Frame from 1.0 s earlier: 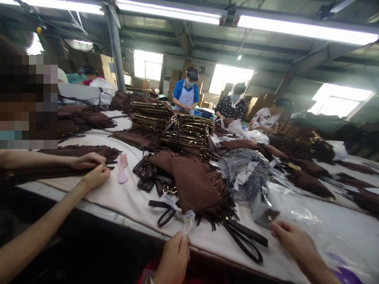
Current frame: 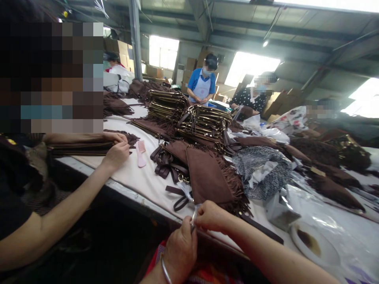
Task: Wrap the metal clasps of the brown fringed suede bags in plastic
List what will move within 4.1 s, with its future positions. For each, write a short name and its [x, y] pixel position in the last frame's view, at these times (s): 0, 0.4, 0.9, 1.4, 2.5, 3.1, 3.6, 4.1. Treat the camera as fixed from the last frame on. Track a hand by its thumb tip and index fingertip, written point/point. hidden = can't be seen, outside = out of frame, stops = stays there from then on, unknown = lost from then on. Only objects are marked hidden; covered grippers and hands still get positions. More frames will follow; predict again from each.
brown wrist strap with plastic-wrapped clasp: [194, 220] [194, 220] [197, 219] [200, 225] [198, 229] [196, 240] [201, 226] [206, 225]
left hand: [191, 229]/[192, 221] [193, 230]/[193, 217] [195, 226]/[197, 232] [200, 224]/[198, 233] [200, 234]/[203, 243] [197, 229]/[197, 236] [197, 230]/[197, 241] [203, 246]/[208, 236]
right hand: [198, 222]/[198, 227] [198, 222]/[200, 227] [204, 228]/[203, 235] [206, 232]/[204, 240] [200, 236]/[200, 244] [197, 234]/[201, 240] [199, 235]/[202, 239] [213, 250]/[205, 246]

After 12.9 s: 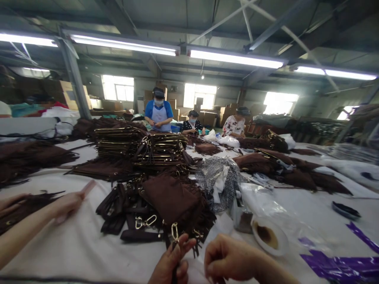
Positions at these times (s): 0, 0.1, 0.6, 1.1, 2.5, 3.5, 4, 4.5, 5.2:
brown wrist strap with gold clasp: [175, 246] [174, 248] [174, 253] [178, 275] [194, 276] [185, 256] [179, 255] [182, 255] [173, 251]
small translucent plastic sheet: hidden [196, 270] [191, 248] outside outside [181, 240] [176, 240] [173, 235] [169, 243]
left hand: [179, 246]/[185, 240] [180, 253]/[190, 254] [190, 257]/[193, 264] outside [182, 252]/[190, 261] [176, 228]/[179, 235] [171, 241]/[175, 230] [170, 235]/[173, 243] [156, 234]/[159, 240]
right hand: [214, 267]/[209, 276] [204, 261]/[200, 269] [189, 238]/[195, 252] [202, 272]/outside outside [181, 232]/[182, 248] [178, 234]/[181, 249] [173, 230]/[174, 242] [178, 262]/[177, 265]

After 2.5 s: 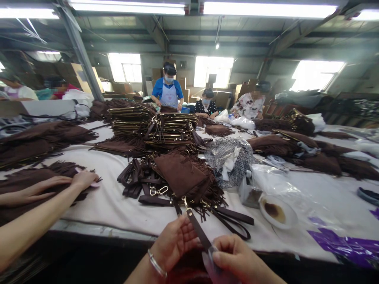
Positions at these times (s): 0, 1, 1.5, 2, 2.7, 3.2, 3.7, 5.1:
brown wrist strap with gold clasp: [200, 233] [192, 218] [187, 216] [189, 217] [182, 214] [184, 220] [182, 224] [172, 220]
small translucent plastic sheet: [212, 265] [189, 206] [185, 205] [182, 201] [178, 207] [179, 206] [178, 209] [174, 209]
left hand: [190, 214]/[196, 222] [184, 196]/[187, 202] [180, 205]/[183, 198] [179, 201]/[182, 207] [167, 199]/[170, 204] [178, 197]/[179, 207] [172, 198]/[179, 209] unknown
right hand: [212, 256]/[218, 266] [189, 199]/[190, 212] [186, 201]/[189, 213] [182, 198]/[183, 207] [186, 221]/[185, 224] [179, 216]/[180, 218] [177, 223]/[177, 226] [178, 194]/[179, 205]

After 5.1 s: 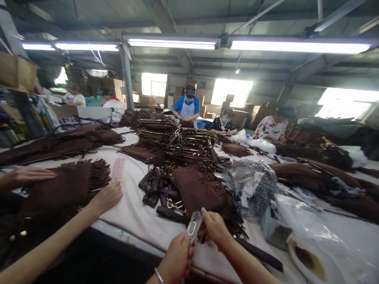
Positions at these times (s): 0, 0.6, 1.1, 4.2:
small translucent plastic sheet: [194, 226] [192, 234] [190, 239] [194, 228]
right hand: [199, 211]/[199, 223] [194, 231]/[189, 230] [196, 237]/[193, 237] unknown

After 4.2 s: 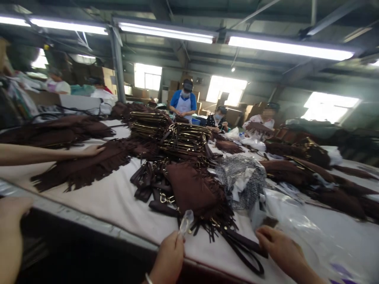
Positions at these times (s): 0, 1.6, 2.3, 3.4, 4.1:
brown wrist strap with gold clasp: [183, 231] [183, 239] [177, 255] [198, 255] [201, 252]
small translucent plastic sheet: [187, 222] [185, 227] [182, 233] [186, 231] [186, 231]

